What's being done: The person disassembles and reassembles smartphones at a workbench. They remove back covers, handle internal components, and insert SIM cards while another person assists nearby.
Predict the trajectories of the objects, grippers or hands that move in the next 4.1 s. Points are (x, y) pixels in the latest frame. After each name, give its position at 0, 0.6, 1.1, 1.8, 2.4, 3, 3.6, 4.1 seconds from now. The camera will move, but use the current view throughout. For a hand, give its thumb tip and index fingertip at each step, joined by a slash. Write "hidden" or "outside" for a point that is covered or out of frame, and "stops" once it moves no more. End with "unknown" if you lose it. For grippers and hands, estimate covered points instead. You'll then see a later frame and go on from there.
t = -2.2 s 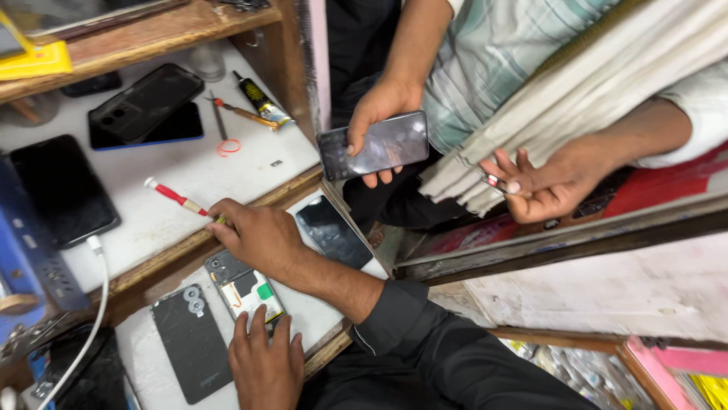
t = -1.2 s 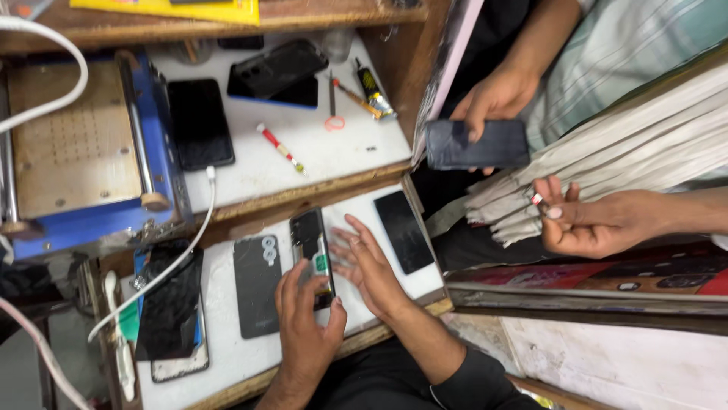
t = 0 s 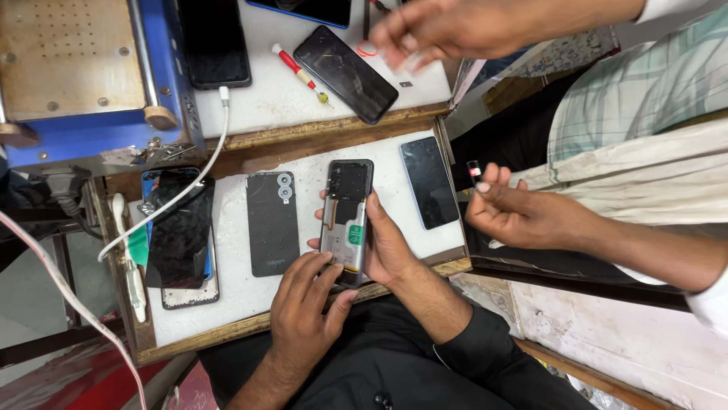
dark smartphone without back cover: (346, 221) (347, 224) (360, 213) (303, 217) (334, 246) (342, 253) (332, 252) (328, 241)
left hand: (356, 292)/(337, 267) (362, 307)/(344, 293) (348, 286)/(337, 273) (260, 244)/(261, 220) (300, 217)/(295, 208) (295, 214)/(287, 208) (293, 218)/(284, 210) (300, 240)/(287, 214)
right hand: (378, 194)/(335, 182) (390, 191)/(325, 191) (401, 192)/(332, 179) (304, 243)/(298, 195) (333, 216)/(303, 211) (317, 222)/(297, 216) (319, 225)/(299, 221) (328, 197)/(298, 207)

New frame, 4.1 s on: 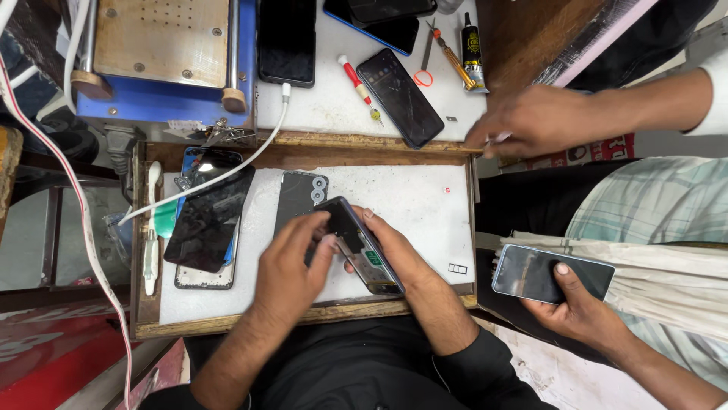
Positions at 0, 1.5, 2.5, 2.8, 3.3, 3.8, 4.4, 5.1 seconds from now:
dark smartphone without back cover: (361, 247) (384, 237) (395, 246) (396, 244) (395, 240) (398, 249) (396, 254) (393, 256)
left hand: (331, 241)/(324, 213) (216, 144)/(204, 144) (366, 254)/(386, 237) (365, 255)/(386, 235) (364, 265)/(384, 241) (361, 258)/(372, 248) (355, 267)/(375, 253) (360, 252)/(367, 250)
right hand: (364, 205)/(329, 208) (375, 245)/(385, 228) (378, 256)/(385, 240) (378, 254)/(385, 239) (376, 250)/(386, 236) (375, 257)/(389, 245) (374, 265)/(388, 252) (373, 273)/(383, 251)

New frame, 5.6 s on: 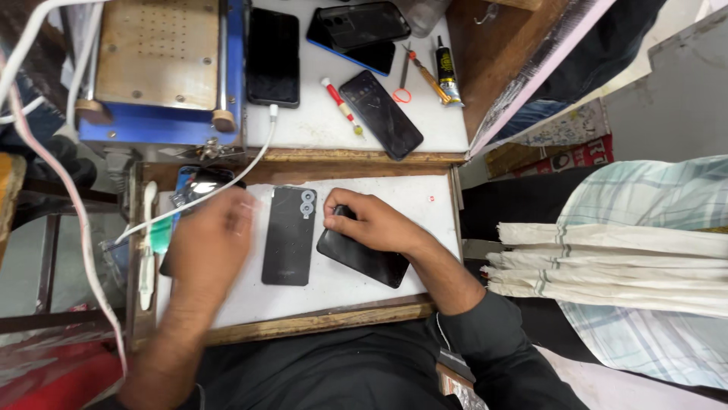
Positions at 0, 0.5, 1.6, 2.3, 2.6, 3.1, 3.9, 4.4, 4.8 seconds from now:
dark smartphone without back cover: (362, 253) (349, 257) (363, 258) (337, 266) (336, 262) (325, 235) (320, 235) (311, 229) (324, 242)
left hand: (247, 209)/(245, 203) (295, 255)/(291, 255) (289, 248)/(291, 240) (295, 257)/(348, 248) (296, 245)/(352, 228) (319, 229)/(304, 208) (326, 234)/(288, 209) (329, 237)/(270, 198) (355, 266)/(286, 209)
right hand: (326, 223)/(331, 221) (299, 236)/(306, 225) (324, 220)/(325, 223) (369, 327)/(369, 295) (347, 358)/(357, 328) (364, 287)/(355, 260) (362, 281)/(357, 258) (369, 281)/(356, 261) (382, 264)/(369, 240)

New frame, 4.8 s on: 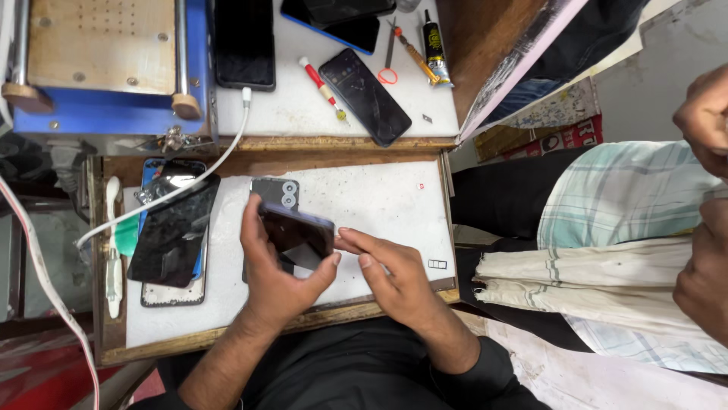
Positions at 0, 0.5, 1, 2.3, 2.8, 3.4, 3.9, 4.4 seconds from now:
dark smartphone without back cover: (298, 233) (332, 255) (339, 259) (304, 260) (282, 238) (283, 229) (281, 234) (286, 237)
left hand: (332, 257)/(255, 198) (339, 266)/(303, 227) (332, 266)/(318, 231) (314, 268)/(349, 244) (283, 248)/(235, 196) (298, 236)/(233, 191) (313, 249)/(224, 197) (321, 255)/(236, 197)
right hand: (361, 255)/(346, 230) (372, 270)/(353, 250) (372, 276)/(354, 253) (363, 272)/(343, 255) (323, 283)/(317, 252) (343, 287)/(327, 256) (345, 286)/(328, 262) (346, 288)/(330, 265)

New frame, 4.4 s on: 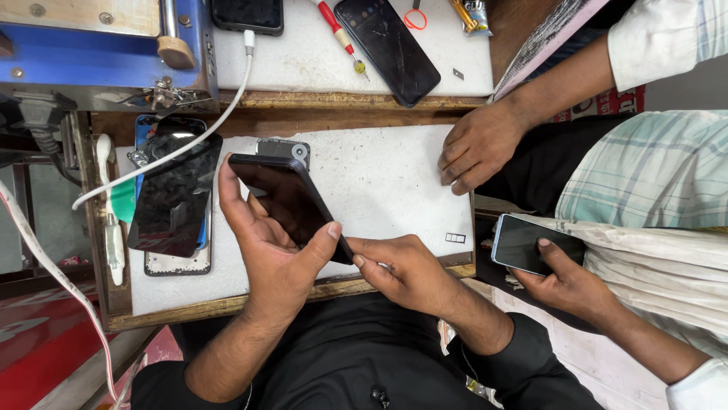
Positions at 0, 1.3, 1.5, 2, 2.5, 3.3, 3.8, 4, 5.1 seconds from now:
dark smartphone without back cover: (291, 207) (368, 203) (374, 195) (386, 210) (360, 222) (306, 221) (306, 223) (307, 224) (368, 224)
left hand: (330, 229)/(234, 162) (365, 221)/(341, 165) (365, 229)/(365, 196) (359, 232)/(359, 206) (331, 223)/(305, 189) (254, 197)/(265, 198) (260, 199)/(256, 202) (262, 200)/(255, 205) (353, 223)/(321, 198)
right hand: (356, 263)/(339, 237) (402, 211)/(383, 192) (394, 180)/(374, 184) (413, 211)/(393, 199) (384, 236)/(382, 213) (375, 252)/(356, 222) (376, 243)/(368, 222) (377, 246)/(370, 223) (419, 209)/(408, 199)

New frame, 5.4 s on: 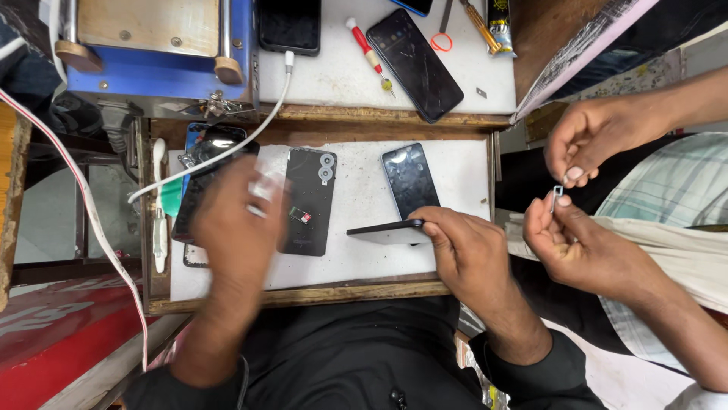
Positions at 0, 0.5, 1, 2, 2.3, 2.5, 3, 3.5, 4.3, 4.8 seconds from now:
dark smartphone without back cover: (389, 231) (377, 227) (375, 226) (378, 226) (376, 226) (379, 227) (379, 226) (383, 227) (375, 234) (361, 232)
left hand: (280, 185)/(256, 164) (225, 127)/(211, 128) (225, 123)/(210, 121) (319, 208)/(328, 193) (347, 230)/(365, 213) (352, 229)/(371, 212) (360, 227)/(371, 213) (343, 241)/(373, 216) (344, 238)/(366, 223) (353, 244)/(369, 228)
right hand: (423, 221)/(419, 213) (395, 216)/(379, 213) (396, 211)/(375, 212) (395, 210)/(374, 211) (394, 212)/(373, 212) (394, 212)/(375, 214) (394, 210)/(376, 213) (389, 228)/(377, 216) (407, 247)/(381, 223) (391, 248)/(386, 235)

